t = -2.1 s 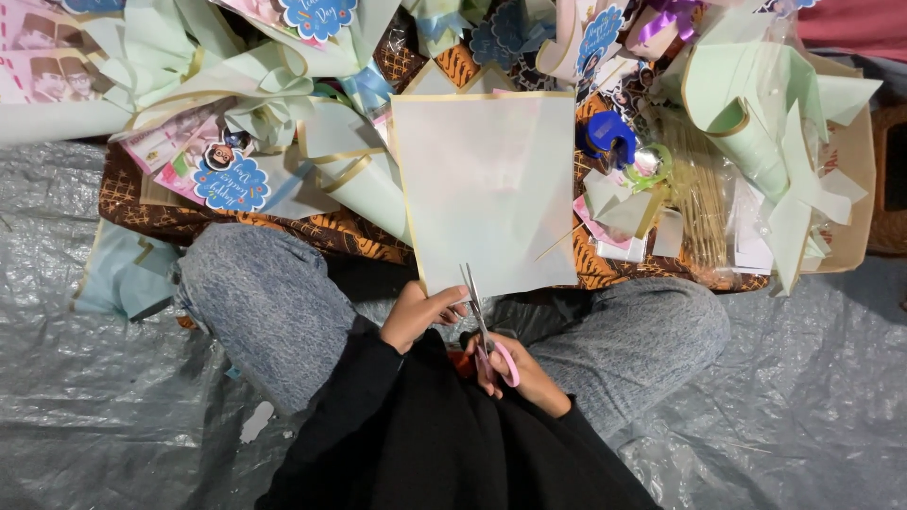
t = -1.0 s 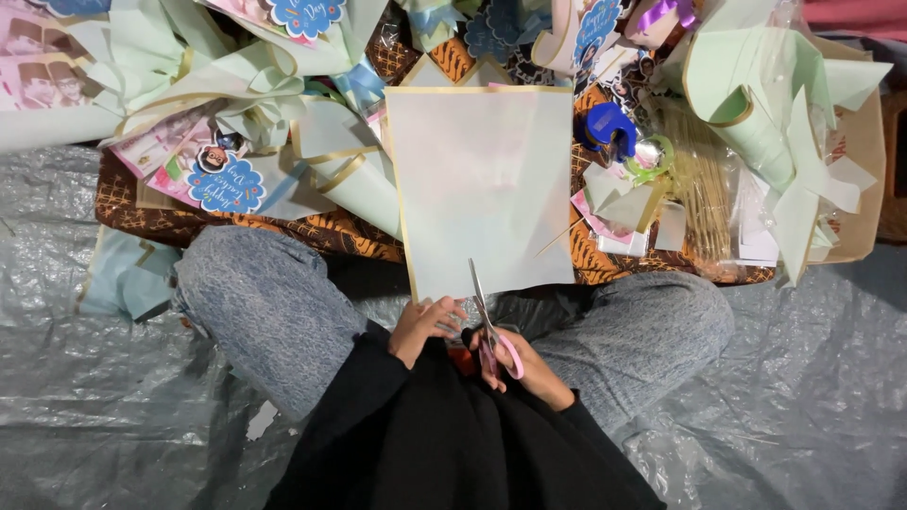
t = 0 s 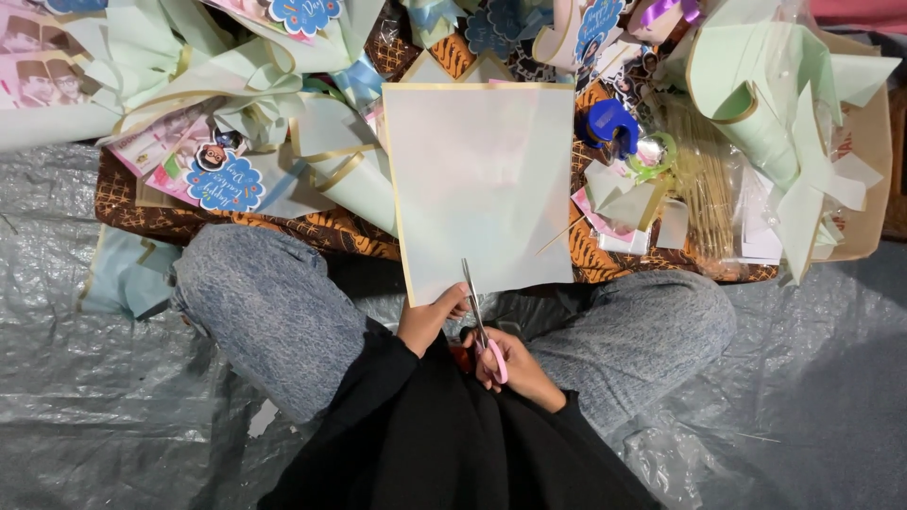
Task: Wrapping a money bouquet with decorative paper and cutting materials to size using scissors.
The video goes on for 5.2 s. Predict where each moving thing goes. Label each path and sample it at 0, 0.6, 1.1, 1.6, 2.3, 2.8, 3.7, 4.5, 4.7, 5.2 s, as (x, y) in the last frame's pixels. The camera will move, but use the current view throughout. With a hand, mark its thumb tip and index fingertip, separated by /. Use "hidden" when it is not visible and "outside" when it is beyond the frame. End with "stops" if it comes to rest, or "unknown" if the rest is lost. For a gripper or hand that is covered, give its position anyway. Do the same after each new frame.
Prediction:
pink-handled scissors: (480, 329) (473, 314) (466, 299) (460, 279) (452, 254) (444, 238) (429, 200) (416, 160) (422, 118) (636, 140)
pale green gold-edged wrapping sheet: (479, 188) (475, 195) (471, 198) (467, 200) (461, 197) (450, 189) (442, 180) (435, 181) (499, 153) (576, 172)
narrow pale green gold-edged paper strip: hidden hidden hidden hidden hidden hidden hidden hidden (396, 211) (420, 223)
left hand: (463, 288)/(466, 306) (464, 292)/(458, 322) (457, 294)/(453, 317) (459, 292)/(450, 316) (457, 300)/(447, 320) (445, 301)/(450, 317) (435, 303)/(443, 316) (437, 306)/(442, 320) (437, 307)/(444, 321) (447, 312)/(448, 297)
right hand: (485, 348)/(468, 343) (475, 332)/(461, 329) (464, 316)/(454, 317) (455, 299)/(448, 298) (449, 274)/(448, 278) (441, 263)/(441, 255) (429, 224)/(420, 218) (416, 175)/(416, 195) (414, 131)/(410, 147) (601, 168)/(627, 113)

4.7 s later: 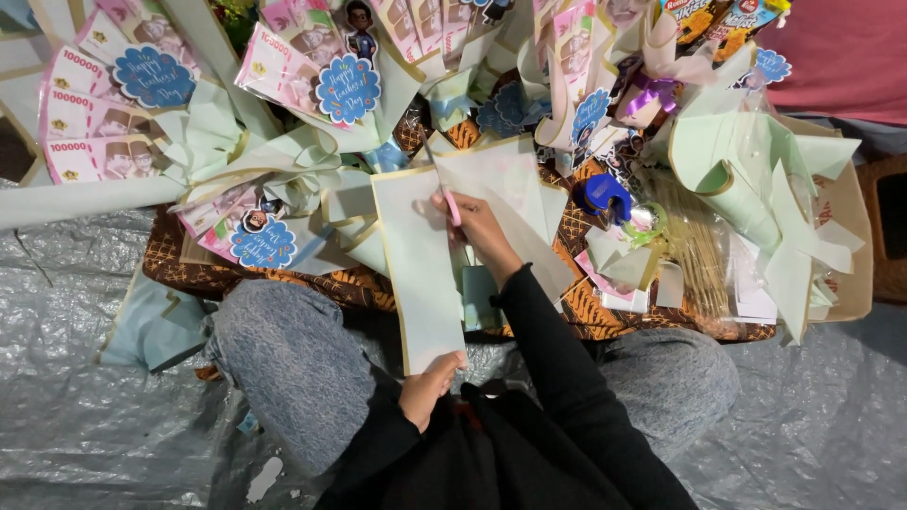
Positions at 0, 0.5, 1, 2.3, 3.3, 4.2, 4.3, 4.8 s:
pink-handled scissors: (444, 191) (627, 209) (626, 214) (633, 213) stops
pale green gold-edged wrapping sheet: (510, 220) (577, 235) (584, 265) (596, 266) stops
narrow pale green gold-edged paper strip: (419, 269) (440, 280) (449, 285) (481, 279) (499, 276) stops
left hand: (455, 356)/(462, 370) (465, 361)/(465, 348) (481, 367)/(465, 331) (480, 356)/(486, 359) (473, 329)/(472, 305) (461, 307)/(454, 302) (460, 303)/(452, 301) (454, 301)/(434, 309)
right hand: (438, 202)/(434, 215) (599, 233)/(617, 188) (625, 245)/(628, 242) (564, 252)/(550, 227) (573, 274)/(560, 245) (577, 261)/(572, 256) (573, 265)/(572, 261) (573, 271)/(577, 260)

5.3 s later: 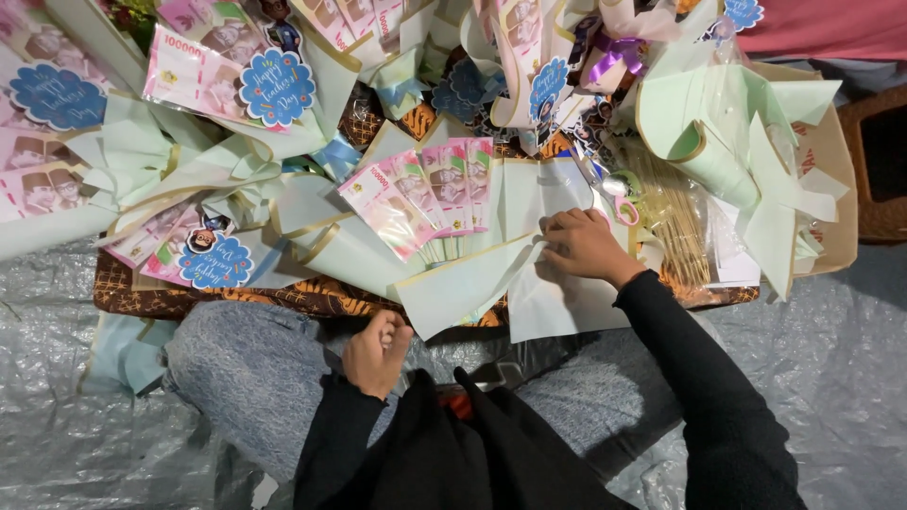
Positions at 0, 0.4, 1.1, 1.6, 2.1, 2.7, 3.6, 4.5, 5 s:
narrow pale green gold-edged paper strip: (468, 280) (469, 281) (470, 279) (478, 276) (495, 274) (518, 272) (496, 300) (412, 310) (392, 292)
left hand: (404, 317)/(396, 331) (430, 333)/(417, 316) (410, 314)/(411, 310) (413, 322)/(410, 313) (432, 331)/(430, 321) (465, 342)/(461, 335) (473, 360)/(475, 364) (383, 336)/(441, 302) (380, 287)/(375, 264)
right hand: (545, 256)/(549, 245) (546, 258)/(545, 246) (542, 257)/(546, 241) (558, 258)/(563, 242) (491, 335)/(484, 324) (479, 320)/(469, 335) (473, 353)/(470, 361) (496, 360)/(504, 360) (480, 341)/(484, 342)

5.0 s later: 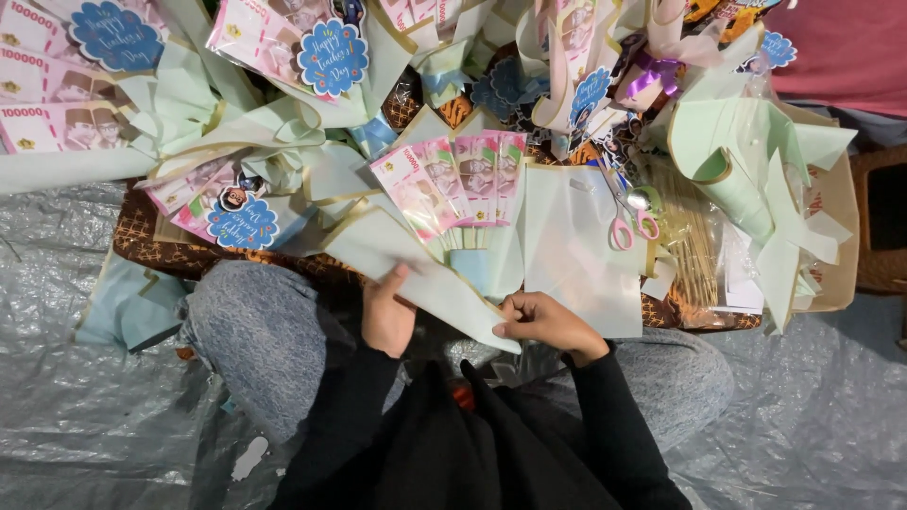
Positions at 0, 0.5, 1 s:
narrow pale green gold-edged paper strip: (419, 275) (409, 257) (407, 262)
left hand: (409, 269)/(404, 245) (322, 284)/(299, 256) (428, 276)/(422, 268)
right hand: (500, 333)/(504, 334) (485, 310)/(489, 303) (477, 315)/(479, 302)

